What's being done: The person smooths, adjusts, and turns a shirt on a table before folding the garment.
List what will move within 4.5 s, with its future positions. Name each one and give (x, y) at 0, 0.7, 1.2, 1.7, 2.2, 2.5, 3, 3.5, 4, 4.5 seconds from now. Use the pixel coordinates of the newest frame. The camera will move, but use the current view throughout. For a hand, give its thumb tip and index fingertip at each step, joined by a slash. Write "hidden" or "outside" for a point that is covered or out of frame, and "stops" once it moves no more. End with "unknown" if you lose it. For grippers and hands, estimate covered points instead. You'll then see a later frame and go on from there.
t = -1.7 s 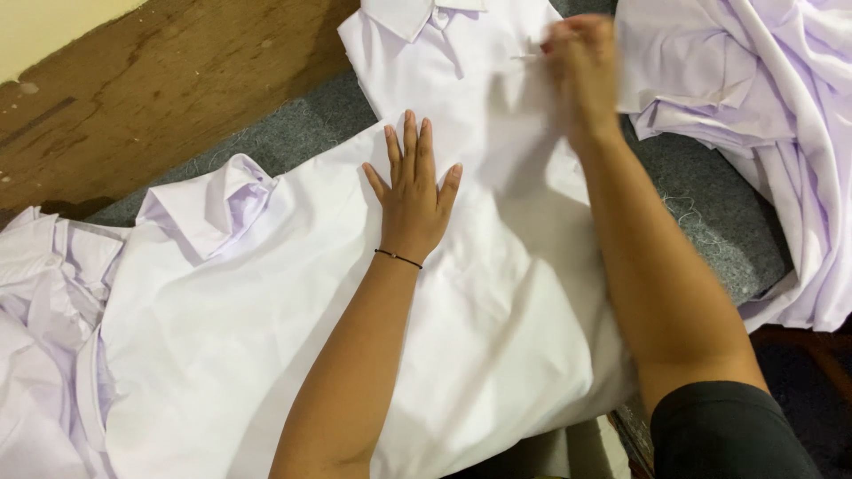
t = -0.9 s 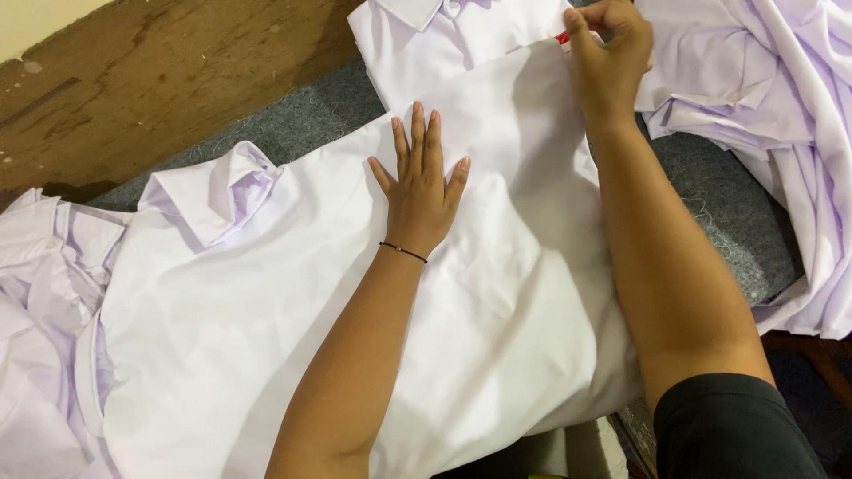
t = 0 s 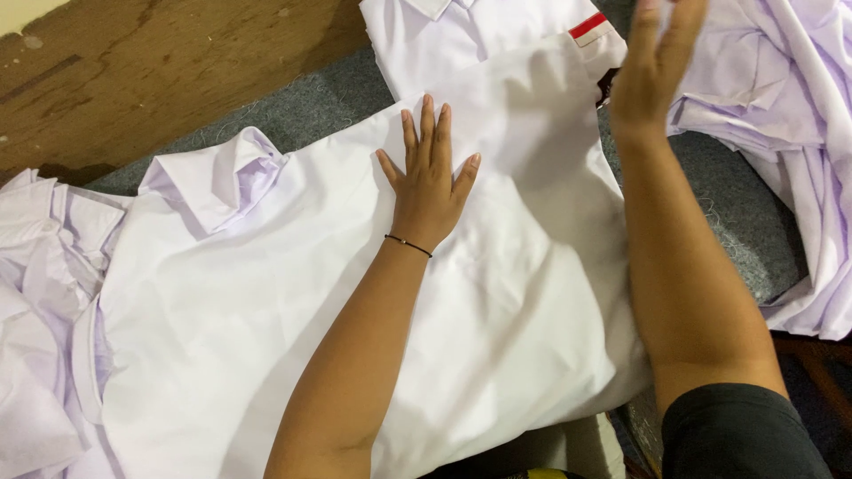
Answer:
left hand: (473, 156)/(444, 107) (474, 158)/(445, 108) (476, 163)/(433, 112) (471, 162)/(429, 113) (472, 159)/(429, 112) (471, 163)/(428, 115) (326, 219)/(292, 178) (218, 216)/(160, 173) (218, 219)/(173, 173) (218, 219)/(183, 180)
right hand: outside (639, 4)/(614, 3) (445, 145)/(432, 98) (482, 110)/(471, 75) (476, 59)/(473, 49) (467, 85)/(464, 80) (329, 193)/(324, 189) (261, 143)/(259, 145) (242, 139)/(247, 162) (244, 145)/(238, 148)

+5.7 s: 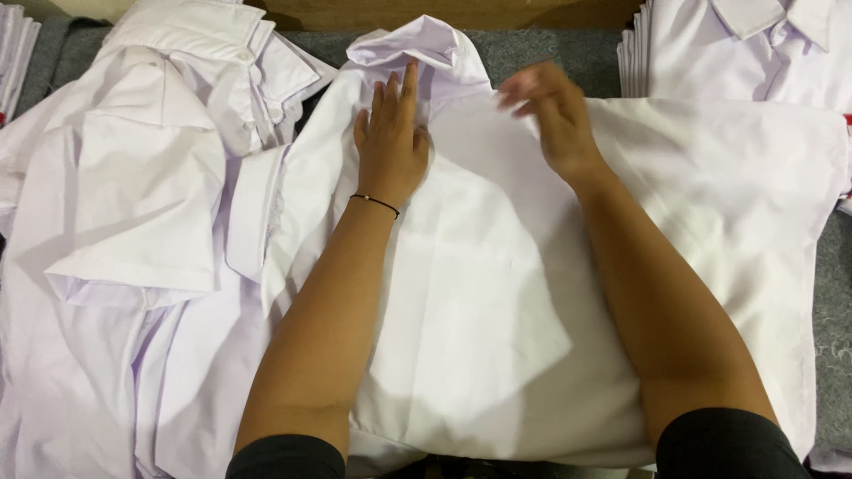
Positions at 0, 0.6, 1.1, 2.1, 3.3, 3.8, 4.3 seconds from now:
left hand: (416, 133)/(413, 67) (479, 159)/(477, 129) (481, 163)/(487, 134) (650, 326)/(671, 312) unknown
right hand: (532, 94)/(511, 97) (531, 274)/(515, 262) (550, 262)/(548, 262) (721, 304)/(717, 288) (592, 240)/(600, 239) (615, 245)/(616, 240) (593, 247)/(600, 240)

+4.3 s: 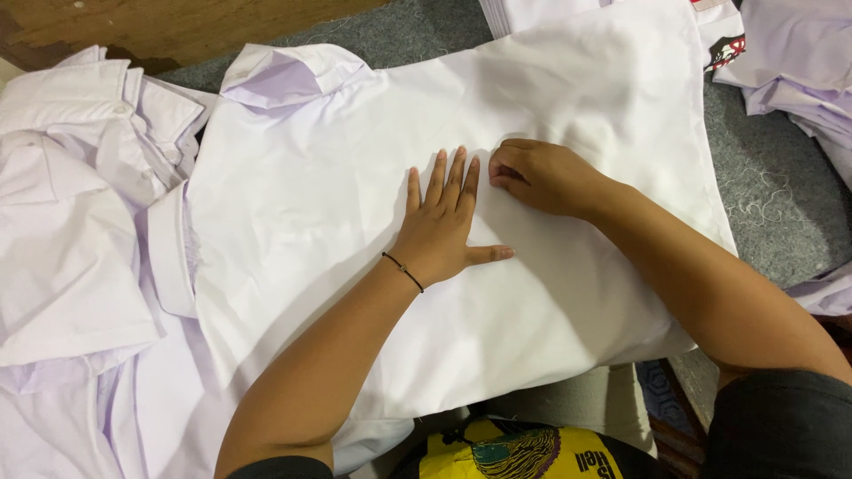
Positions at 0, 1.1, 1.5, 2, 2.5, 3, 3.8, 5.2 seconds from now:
white short-sleeved shirt: (450, 217) (450, 217) (450, 217) (450, 217) (459, 232) (452, 231) (458, 217) (458, 217)
right hand: (496, 186)/(502, 178) (552, 172)/(549, 164) (759, 122)/(773, 127) (770, 177)/(757, 201) (736, 241)/(787, 270) (742, 326)/(736, 336) (698, 273)/(692, 237) (279, 106)/(264, 95)

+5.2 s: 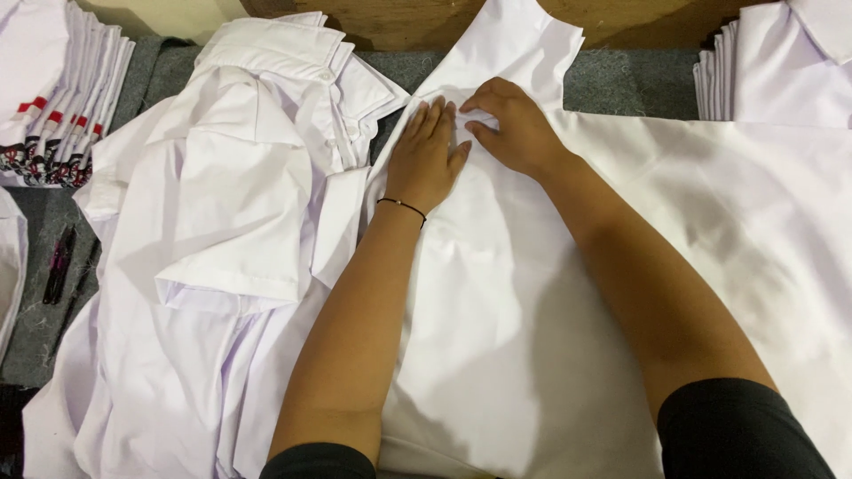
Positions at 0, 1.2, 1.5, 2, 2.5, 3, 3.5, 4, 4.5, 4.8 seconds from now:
white short-sleeved shirt: (599, 286) (599, 286) (599, 286) (600, 286) (600, 286) (596, 285) (589, 279) (588, 275) (584, 277) (581, 278)
left hand: (466, 143)/(450, 104) (467, 145)/(441, 105) (466, 146)/(442, 105) (466, 147)/(440, 105) (423, 125)/(406, 87) (407, 128)/(396, 134) (411, 114)/(405, 122) (411, 115)/(406, 123) (401, 119)/(385, 138) (392, 129)/(362, 158)
right hand: (472, 124)/(463, 109) (591, 50)/(582, 56) (600, 58)/(595, 55) (517, 110)/(515, 115) (549, 93)/(564, 72) (550, 82)/(554, 62) (450, 141)/(446, 126) (452, 129)/(449, 132) (579, 56)/(594, 48) (417, 168)/(411, 154)

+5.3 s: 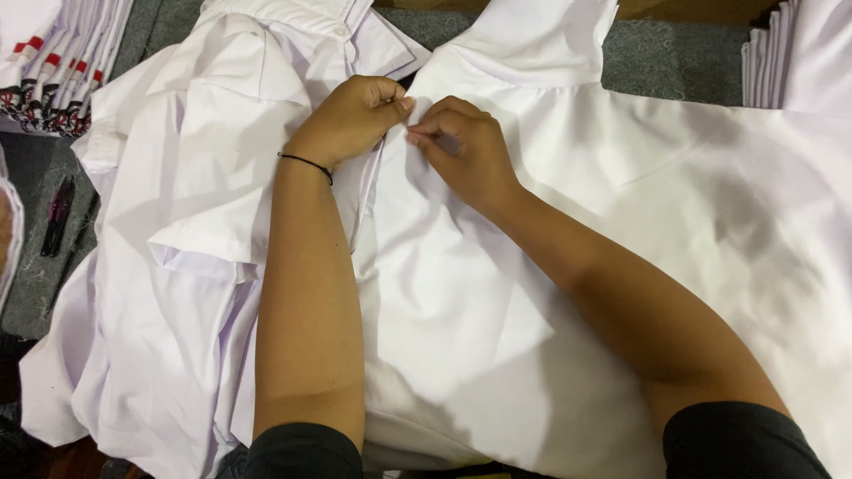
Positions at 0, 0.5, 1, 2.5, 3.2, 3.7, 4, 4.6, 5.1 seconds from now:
white short-sleeved shirt: (595, 266) (596, 268) (608, 280) (685, 394) (675, 396) (664, 391) (677, 423) (670, 428) (649, 407)
left hand: (413, 100)/(403, 124) (404, 100)/(395, 122) (395, 110)/(387, 128) (329, 459)/(307, 405) (327, 456)/(312, 402) (324, 456)/(307, 412) outside/(312, 454) outside/(294, 461) outside
right hand: (411, 136)/(411, 135) (572, 27)/(563, 52) (625, 37)/(629, 69) outside/(693, 477) (574, 268)/(574, 259) (566, 385)/(562, 380) outside outside outside

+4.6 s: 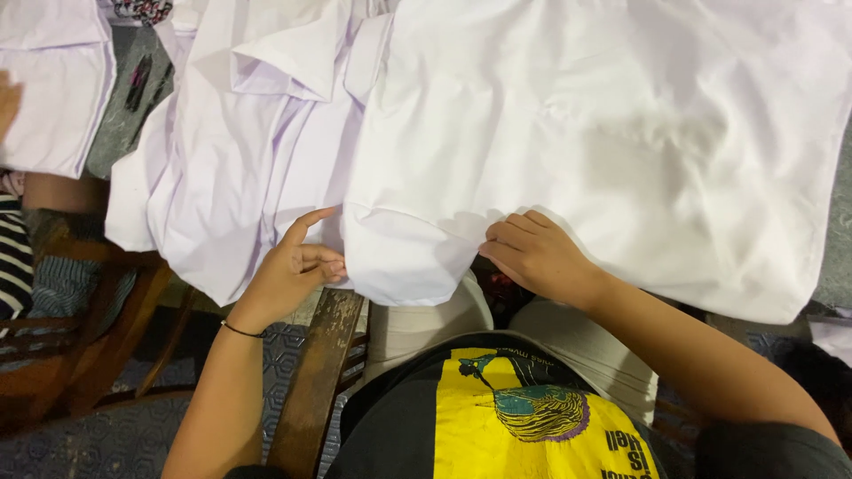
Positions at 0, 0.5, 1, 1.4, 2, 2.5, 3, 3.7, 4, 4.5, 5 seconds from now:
white short-sleeved shirt: (592, 133) (579, 124) (589, 130) (605, 131) (616, 129) (606, 110) (612, 104) (613, 105) (616, 99) (623, 95) (621, 93)
left hand: (339, 266)/(331, 213) (329, 250)/(334, 259) (363, 257)/(367, 248) (365, 239)/(365, 251) (361, 178)/(395, 141) (356, 141)/(368, 117) (350, 122)/(370, 100) (381, 105)/(374, 106) (375, 90)/(374, 91) (368, 110)/(371, 102) (374, 88)/(369, 85)
right hand: (485, 252)/(487, 250) (487, 285)/(504, 284) (585, 269)/(576, 256) (669, 292)/(663, 257) (836, 294)/(835, 287) outside (830, 215)/(839, 222) (825, 213)/(832, 217) (828, 206)/(838, 208) (801, 223)/(814, 243) outside

